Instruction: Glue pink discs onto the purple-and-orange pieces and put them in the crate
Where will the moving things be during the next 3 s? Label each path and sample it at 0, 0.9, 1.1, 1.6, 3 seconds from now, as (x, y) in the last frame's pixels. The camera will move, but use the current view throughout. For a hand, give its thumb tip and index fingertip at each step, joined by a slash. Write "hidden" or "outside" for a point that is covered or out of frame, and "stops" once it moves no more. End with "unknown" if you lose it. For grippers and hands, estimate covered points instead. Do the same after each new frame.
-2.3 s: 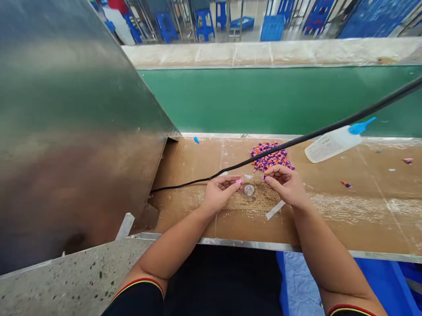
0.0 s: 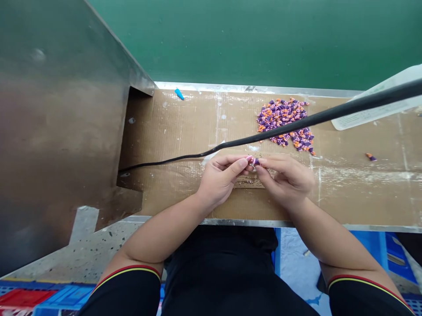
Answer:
purple-and-orange piece: (256, 162) (256, 164) (256, 163) (255, 164) (404, 222)
left hand: (252, 161)/(250, 159) (255, 164)/(257, 165) (256, 166)/(256, 163) (254, 168)/(255, 163) (243, 156)/(241, 157)
right hand: (255, 166)/(256, 164) (256, 169)/(251, 171) (256, 171)/(253, 169) (256, 170)/(253, 170) (398, 222)/(390, 216)

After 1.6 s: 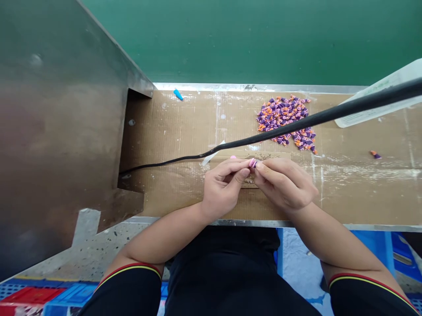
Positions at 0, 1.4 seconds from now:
purple-and-orange piece: (255, 164) (410, 221)
left hand: (253, 169)/(255, 164) (241, 157)/(240, 157)
right hand: (256, 171)/(252, 171) (404, 221)/(395, 215)

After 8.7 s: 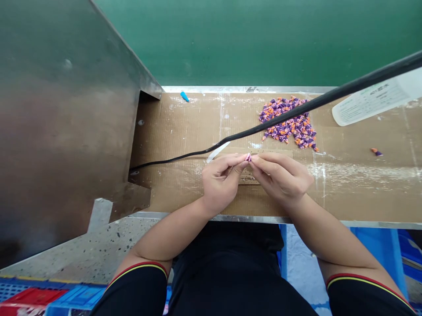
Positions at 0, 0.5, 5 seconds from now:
left hand: (250, 161)/(252, 158) (251, 164)/(252, 155) (175, 228)/(174, 233)
right hand: (251, 164)/(246, 160) (253, 163)/(248, 160) (263, 158)/(259, 161)

